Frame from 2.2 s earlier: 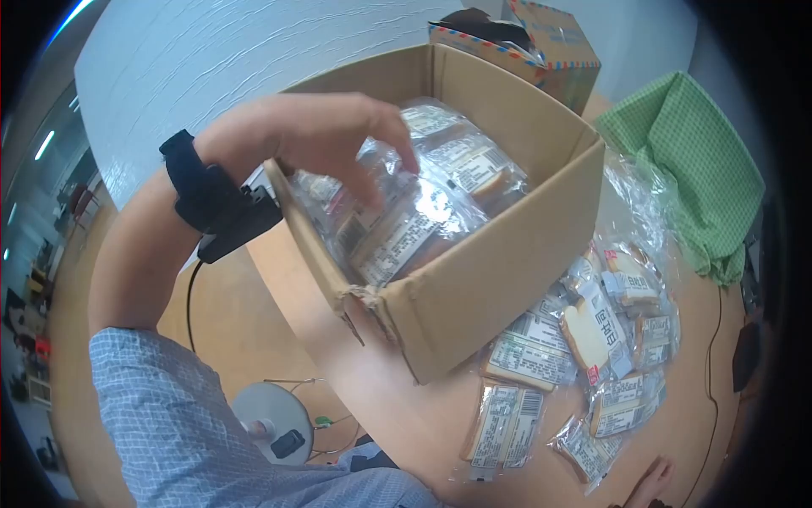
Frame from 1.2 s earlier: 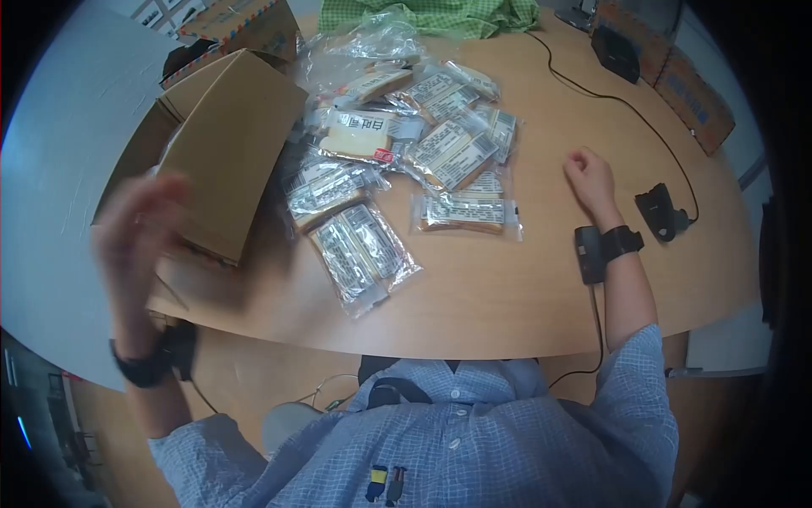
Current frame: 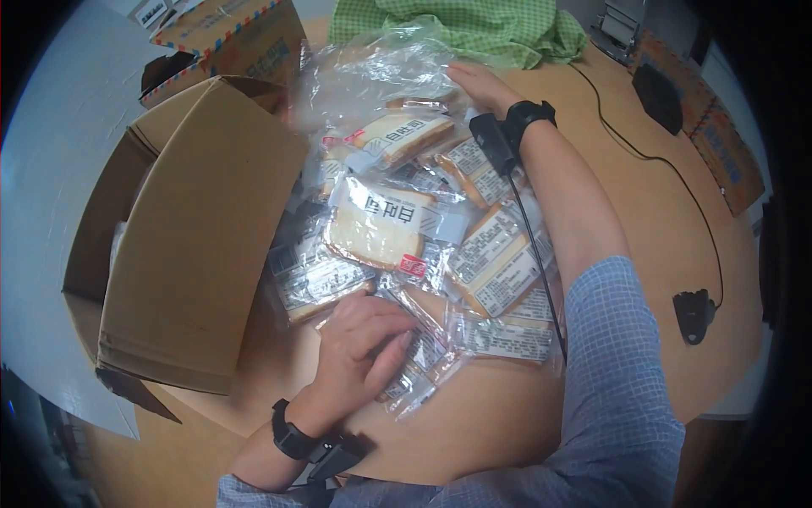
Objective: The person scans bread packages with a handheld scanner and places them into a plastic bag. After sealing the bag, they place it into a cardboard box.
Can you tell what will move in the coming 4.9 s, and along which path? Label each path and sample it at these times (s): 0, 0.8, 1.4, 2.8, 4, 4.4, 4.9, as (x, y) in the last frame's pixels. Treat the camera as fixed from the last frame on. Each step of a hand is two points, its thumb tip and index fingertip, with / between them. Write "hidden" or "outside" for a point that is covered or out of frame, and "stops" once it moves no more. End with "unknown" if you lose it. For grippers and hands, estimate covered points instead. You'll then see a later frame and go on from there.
clear plastic bag with red seal strip: (378, 74) (528, 5) (635, 273) (624, 322) (615, 293) (630, 316) (644, 300)
wrapped bread slice with green mark: (497, 260) (497, 260) (497, 260) (497, 260) (510, 258) (469, 230) (562, 369)
left hand: (409, 338)/(411, 325) (400, 337)/(403, 324) (583, 402)/(525, 272) (552, 350)/(548, 356) (509, 328)/(508, 272) (452, 271)/(460, 237) (552, 372)/(565, 340)
right hand: (446, 69)/(444, 69) (658, 25)/(661, 9) (717, 207)/(721, 186) (688, 213)/(682, 206) (673, 265)/(674, 253) (677, 281)/(680, 272) (623, 337)/(625, 329)

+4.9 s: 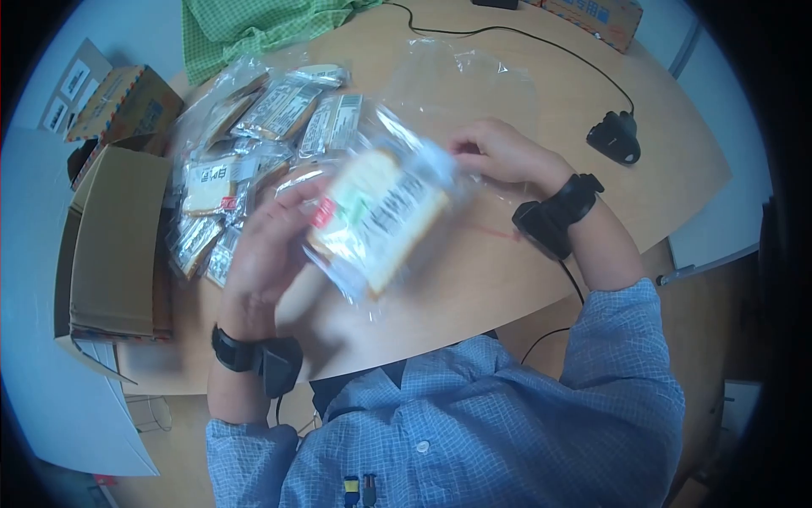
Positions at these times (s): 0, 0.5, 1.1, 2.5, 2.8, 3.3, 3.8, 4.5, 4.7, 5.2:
clear plastic bag with red seal strip: (457, 127) (464, 120) (466, 119) (471, 135) (482, 126) (466, 127) (460, 137) (465, 125) stops
wrapped bread slice with green mark: (378, 218) (410, 169) (443, 114) (509, 111) (527, 107) (509, 97) (502, 90) (509, 92) stops
wrapped bread slice: (316, 200) (316, 200) (316, 200) (316, 200) (316, 200) (316, 200) (319, 197) (390, 238) (440, 222) (429, 123)
left hand: (308, 204)/(333, 183) (366, 160)/(384, 156) (404, 139)/(395, 125) (466, 142)/(462, 103) (470, 129)/(479, 109) (460, 150)/(451, 139) (298, 239)/(301, 195) (337, 253)/(358, 229) (400, 222)/(420, 214) (429, 201)/(428, 180)
right hand: (461, 172)/(465, 166) (458, 157)/(449, 150) (460, 162)/(450, 155) (551, 74)/(555, 70) (554, 74)/(555, 68) (522, 85)/(522, 83) (495, 107)/(501, 97) (478, 132)/(482, 128) (481, 123)/(484, 122) (475, 143)/(474, 139)

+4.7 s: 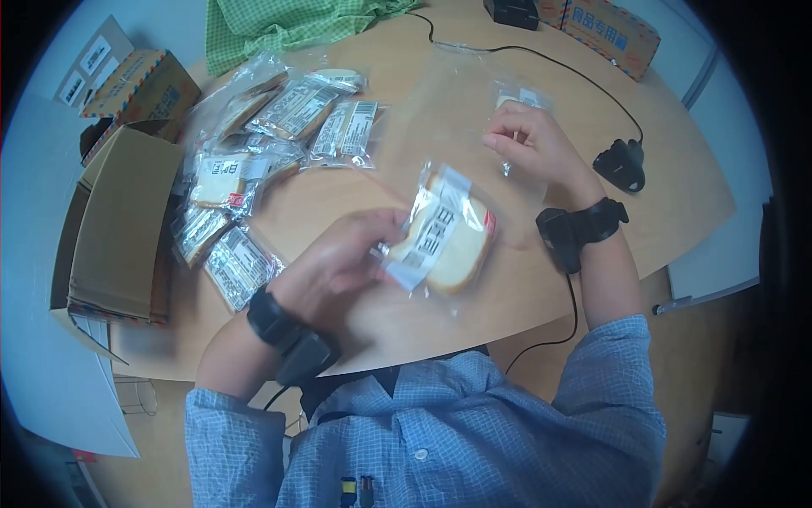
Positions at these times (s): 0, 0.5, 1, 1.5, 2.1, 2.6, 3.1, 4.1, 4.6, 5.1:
clear plastic bag with red seal strip: (469, 140) (469, 143) (477, 138) (474, 141) (442, 168) (454, 155) (459, 156) (460, 142) (462, 136) (455, 130)
wrapped bread slice: (441, 235) (439, 138) (460, 107) (457, 93) (457, 93) (457, 93) (457, 93) (457, 93) hidden hidden
wrapped bread slice: (241, 268) (241, 268) (241, 268) (241, 268) (245, 273) (236, 247) (373, 239) (452, 111) (470, 88) (463, 79)
left hand: (403, 232)/(423, 226) (433, 214)/(434, 193) (449, 175)/(445, 137) (444, 164)/(430, 145) (249, 315)/(232, 262) (215, 280)/(214, 261) (296, 223)/(320, 225) (444, 146)/(450, 157) (440, 113)/(450, 122) (461, 137)/(457, 108)
right hand: (490, 142)/(493, 141) (482, 161)/(482, 157) (479, 170)/(482, 167) (482, 167)/(483, 162) (473, 154)/(481, 160) (463, 172)/(478, 165) (469, 188)/(471, 158) (475, 162)/(474, 159) (472, 165)/(472, 163) (472, 154)/(479, 158)

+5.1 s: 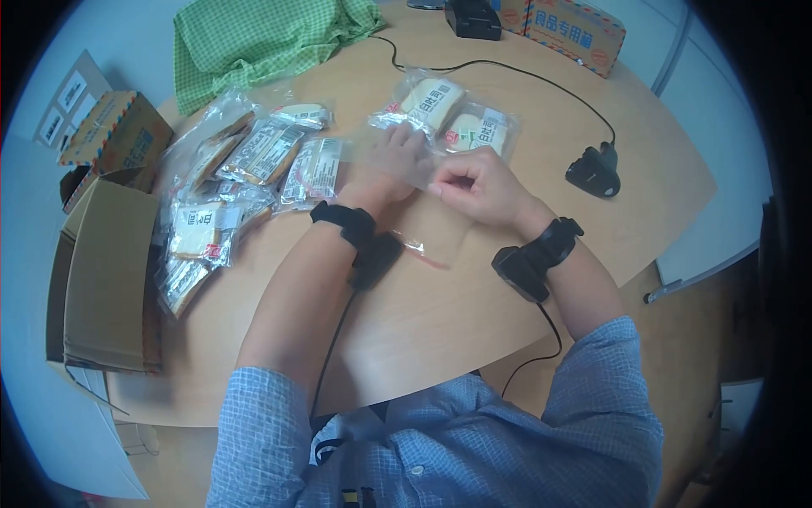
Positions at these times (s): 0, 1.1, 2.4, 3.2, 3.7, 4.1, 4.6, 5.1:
clear plastic bag with red seal strip: (419, 165) (407, 164) (429, 174) (410, 206) (385, 216) (381, 200) (388, 205) (392, 194)
wrapped bread slice: (426, 105) (387, 138) stops
wrapped bread slice: (315, 173) (298, 163) (489, 133) (442, 137) stops
wrapped bread slice: (263, 152) (263, 152) (263, 152) (263, 152) (263, 152) (271, 133) (347, 339) (358, 255)
left hand: (428, 166)/(422, 136) (272, 185)/(264, 183) (468, 190)/(467, 177) (381, 284)/(370, 236) (246, 211)/(239, 185) (257, 158)/(255, 148) (282, 310)/(298, 306) (293, 244)/(311, 240)
right hand: (438, 188)/(445, 192) (462, 143)/(465, 150) (434, 189)/(434, 191) (478, 144)/(475, 126) (432, 207)/(423, 173) (418, 270)/(418, 248) (418, 181)/(426, 178) (426, 189)/(432, 184)

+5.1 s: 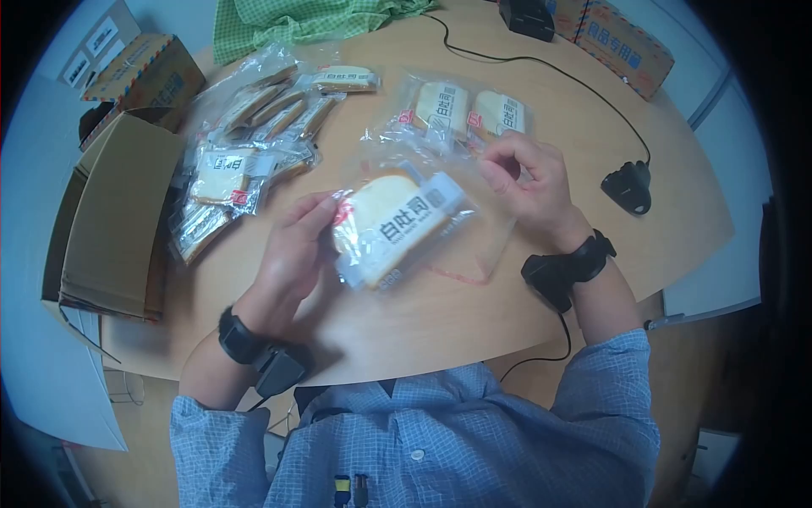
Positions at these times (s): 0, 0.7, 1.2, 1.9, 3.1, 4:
clear plastic bag with red seal strip: (444, 165) (436, 178) (433, 179) (446, 169) stops
wrapped bread slice: (396, 222) (415, 213) (425, 111) (432, 88) stops
left hand: (330, 200)/(349, 199) (384, 230)/(388, 207) (402, 143)/(401, 131) (397, 189)/(396, 148) (452, 174)/(450, 141) (468, 162)/(471, 153)
right hand: (482, 166)/(489, 162) (462, 209)/(467, 198) (463, 205)/(467, 201) (483, 168)/(489, 166) (536, 124)/(535, 123) (528, 126)/(526, 122)

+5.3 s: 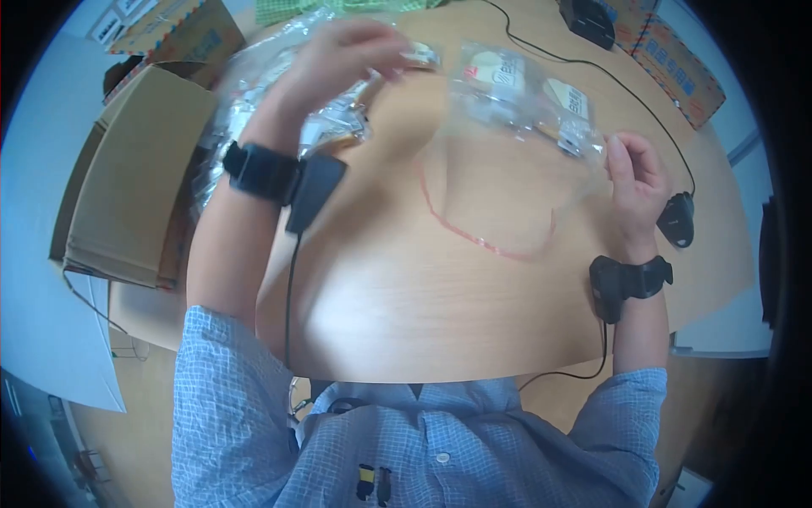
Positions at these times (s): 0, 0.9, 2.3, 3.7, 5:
clear plastic bag with red seal strip: (510, 159) (518, 144) (538, 151) (530, 162) (458, 192)
wrapped bread slice: (494, 76) (494, 76) (494, 76) (494, 76) (408, 176)
wrapped bread slice: hidden (296, 20) (569, 139) (584, 108) (507, 172)
left hand: (400, 51)/(407, 50) (209, 21)/(230, 16) (534, 143)/(542, 126) (456, 159)/(471, 117) (357, 197)/(375, 205)
right hand: (611, 143)/(610, 139) (589, 144)/(589, 142) (560, 170)/(565, 169) (583, 146)/(579, 140) (556, 163)/(549, 189)

